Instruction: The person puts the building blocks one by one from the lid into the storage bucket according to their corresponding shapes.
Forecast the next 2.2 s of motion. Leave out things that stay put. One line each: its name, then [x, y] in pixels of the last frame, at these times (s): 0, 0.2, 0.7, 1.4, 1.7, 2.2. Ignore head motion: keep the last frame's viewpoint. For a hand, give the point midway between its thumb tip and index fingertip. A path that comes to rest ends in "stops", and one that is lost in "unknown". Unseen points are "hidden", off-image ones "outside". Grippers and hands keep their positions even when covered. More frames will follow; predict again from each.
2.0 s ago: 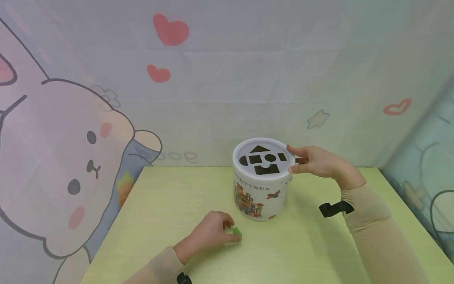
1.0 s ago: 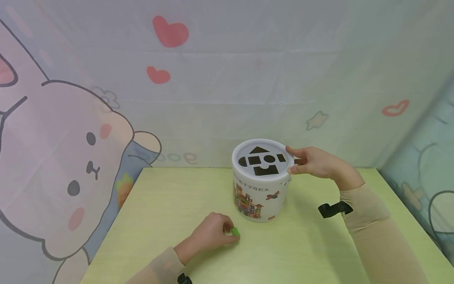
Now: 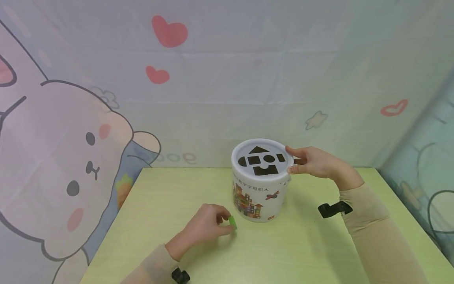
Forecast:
green semicircle block: [233, 223] [230, 214] [229, 197] [250, 167] [258, 162] [266, 153]
left hand: [230, 219] [228, 211] [226, 195] [245, 170] [254, 165] [261, 155]

